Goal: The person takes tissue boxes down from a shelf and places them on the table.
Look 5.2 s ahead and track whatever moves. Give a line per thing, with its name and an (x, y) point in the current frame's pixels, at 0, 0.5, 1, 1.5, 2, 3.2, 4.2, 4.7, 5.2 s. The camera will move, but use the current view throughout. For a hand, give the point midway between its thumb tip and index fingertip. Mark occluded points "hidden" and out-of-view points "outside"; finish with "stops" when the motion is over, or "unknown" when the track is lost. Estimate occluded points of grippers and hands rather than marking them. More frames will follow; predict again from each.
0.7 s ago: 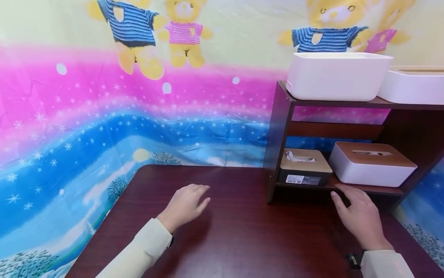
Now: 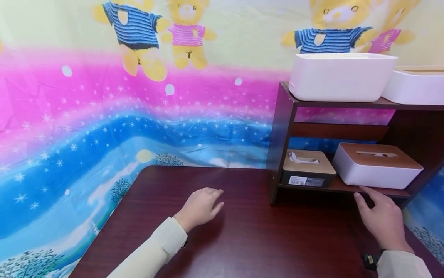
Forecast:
dark wooden shelf: (359, 146) (359, 146) (359, 146) (359, 146) (359, 146) (361, 145) (354, 143) (348, 143) (342, 144)
low white tissue box with bamboo lid: (418, 86) (418, 86) (418, 86) (418, 86) (418, 86) (434, 86) (424, 86) (415, 87) (409, 87)
left hand: (225, 198) (233, 196) (248, 199) (260, 197) (272, 195) (277, 185) (270, 184) (266, 184) (259, 184)
right hand: (363, 189) (384, 188) (404, 189) (417, 191) unknown

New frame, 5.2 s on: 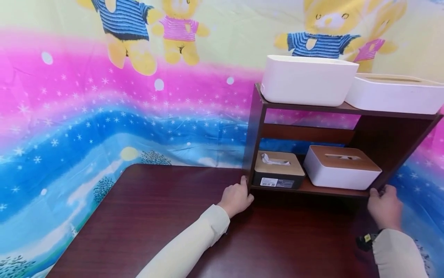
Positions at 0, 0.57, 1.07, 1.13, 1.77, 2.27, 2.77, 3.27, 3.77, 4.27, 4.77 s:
dark wooden shelf: (330, 146) (322, 145) (315, 146) (314, 145) (303, 147) (294, 148) (285, 148) (276, 147) (268, 146) (259, 145) (250, 145)
low white tissue box with bamboo lid: (395, 93) (385, 93) (379, 93) (378, 93) (366, 93) (356, 92) (344, 91) (331, 90) (320, 89) (309, 88) (300, 87)
left hand: (249, 185) (243, 185) (237, 186) (236, 186) (229, 189) (222, 190) (216, 190) (208, 190) (201, 189) (194, 190) (188, 190)

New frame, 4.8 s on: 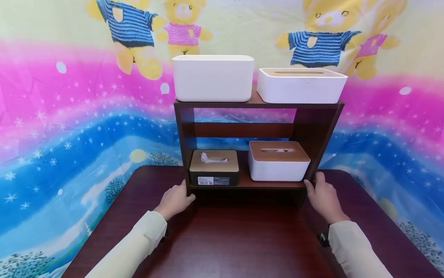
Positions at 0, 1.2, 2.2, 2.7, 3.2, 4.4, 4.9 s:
dark wooden shelf: (253, 144) (237, 142) stops
low white tissue box with bamboo lid: (301, 86) (282, 85) stops
left hand: (194, 189) (182, 188) (176, 189) (181, 193) stops
right hand: (313, 180) (296, 177) (295, 173) (296, 176) (295, 179) (304, 164) (304, 156)

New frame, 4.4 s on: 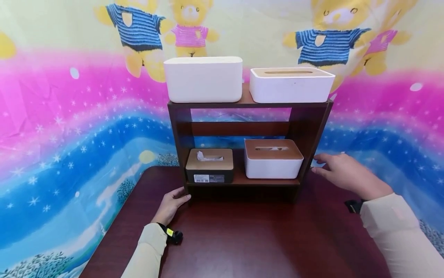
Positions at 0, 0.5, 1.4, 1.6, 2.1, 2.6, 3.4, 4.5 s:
right hand: (314, 164) (315, 156) (308, 135) (307, 130) (304, 120) (302, 111) (300, 104) (296, 94)

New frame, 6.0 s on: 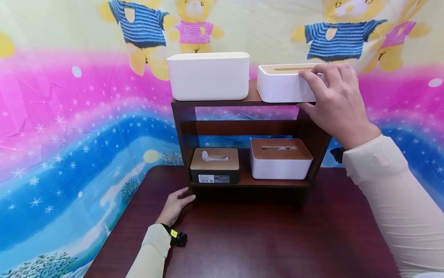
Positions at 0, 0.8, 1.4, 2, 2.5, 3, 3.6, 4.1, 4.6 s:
low white tissue box with bamboo lid: (302, 83) (302, 83) (302, 83) (308, 78) (310, 76) (315, 78) (323, 76) (331, 75) (339, 72)
right hand: (305, 86) (303, 84) (303, 86) (311, 81) (314, 78) (320, 79) (328, 76) (338, 75) (348, 74)

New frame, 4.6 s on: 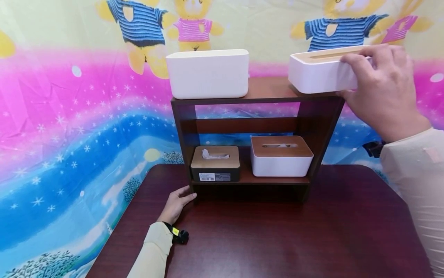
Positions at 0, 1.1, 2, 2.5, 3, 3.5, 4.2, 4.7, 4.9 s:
low white tissue box with bamboo lid: (339, 69) (352, 69) (364, 71) (372, 71) (378, 72) (382, 75) (386, 79) (386, 86) (385, 88)
right hand: (348, 70) (365, 68) (379, 70) (386, 69) (390, 71) (397, 74) (403, 78) (402, 84) (401, 87)

